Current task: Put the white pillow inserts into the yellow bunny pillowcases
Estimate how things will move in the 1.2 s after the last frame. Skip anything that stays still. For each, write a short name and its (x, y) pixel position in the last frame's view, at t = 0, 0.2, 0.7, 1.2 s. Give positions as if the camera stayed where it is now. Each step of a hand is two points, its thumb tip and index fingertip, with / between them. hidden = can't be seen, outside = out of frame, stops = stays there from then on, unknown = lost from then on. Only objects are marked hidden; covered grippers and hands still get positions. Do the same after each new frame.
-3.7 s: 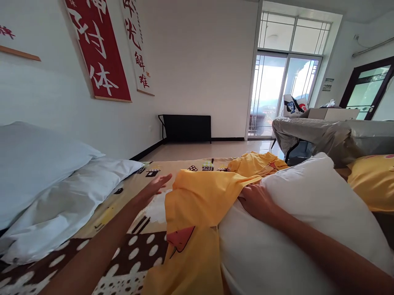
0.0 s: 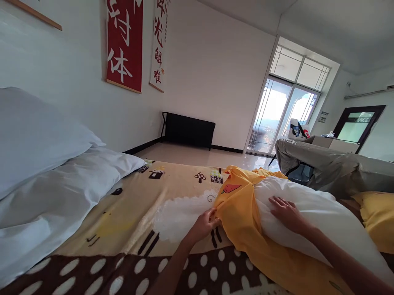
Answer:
left hand: (220, 220)/(219, 210) (218, 216)/(215, 209) (210, 218)/(211, 217) (227, 219)/(227, 217)
right hand: (272, 210)/(268, 201) (268, 230)/(264, 232) (256, 227)/(250, 223) (270, 238)/(265, 236)

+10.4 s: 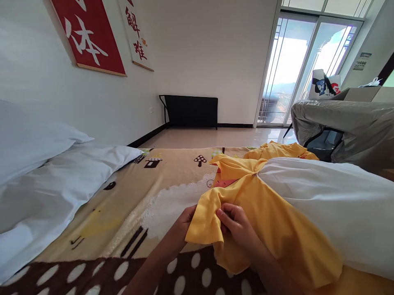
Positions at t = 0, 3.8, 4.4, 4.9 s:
white pillow insert: (329, 209) (309, 242) (321, 255) (320, 241)
yellow bunny pillowcase: (259, 213) (228, 211) (229, 214) (216, 219)
left hand: (209, 219)/(211, 214) (139, 202)/(142, 200) (208, 227)/(212, 217) (229, 246)/(221, 258)
right hand: (216, 209)/(223, 223) (276, 185)/(283, 193) (301, 222)/(289, 202) (287, 278)/(269, 225)

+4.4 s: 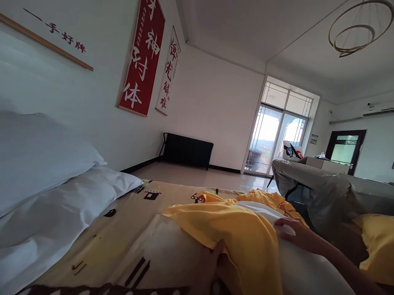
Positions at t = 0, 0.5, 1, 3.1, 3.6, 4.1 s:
white pillow insert: (292, 258) (293, 254) (292, 259) (285, 263) (280, 262) (272, 257)
yellow bunny pillowcase: (237, 234) (230, 235) (226, 237) (213, 263) (221, 255) hidden
left hand: (224, 240)/(223, 239) (239, 254)/(233, 265) (228, 249)/(228, 249) (179, 235)/(175, 224) (182, 225)/(180, 230) unknown
right hand: (282, 240)/(274, 229) outside/(262, 255) (265, 270)/(260, 261) (258, 287)/(242, 268) (267, 217)/(262, 215) (256, 204)/(257, 212)

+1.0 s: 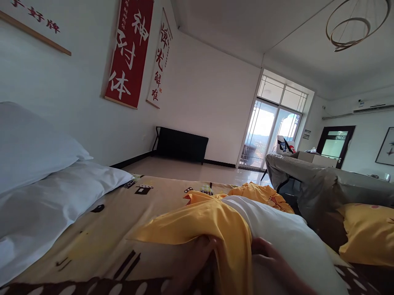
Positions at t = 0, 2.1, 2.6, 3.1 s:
white pillow insert: (277, 246) (270, 250) (267, 249) (260, 245)
yellow bunny pillowcase: (215, 228) (202, 253) (212, 245) hidden
left hand: (217, 239)/(217, 239) (169, 228)/(166, 217) (173, 218)/(172, 223) unknown
right hand: (251, 257)/(247, 249) (243, 273)/(229, 256) (256, 208)/(252, 207) (247, 196)/(248, 203)

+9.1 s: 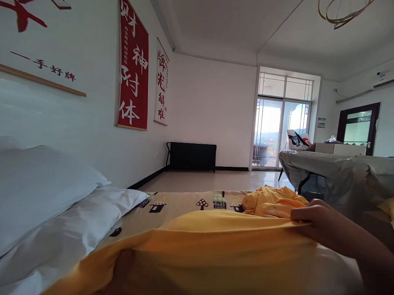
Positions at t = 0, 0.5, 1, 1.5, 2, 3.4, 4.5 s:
white pillow insert: (314, 275) (302, 259) (292, 245) (312, 248) (309, 248) (328, 284) (302, 283)
yellow bunny pillowcase: (206, 254) (214, 243) (222, 232) (235, 234) (229, 243) (232, 261) (216, 269)

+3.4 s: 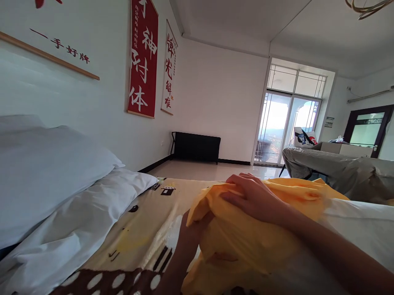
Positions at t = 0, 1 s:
white pillow insert: (339, 246) (319, 242)
yellow bunny pillowcase: (252, 229) (242, 233)
right hand: (223, 193)/(228, 193) (216, 194)/(221, 201)

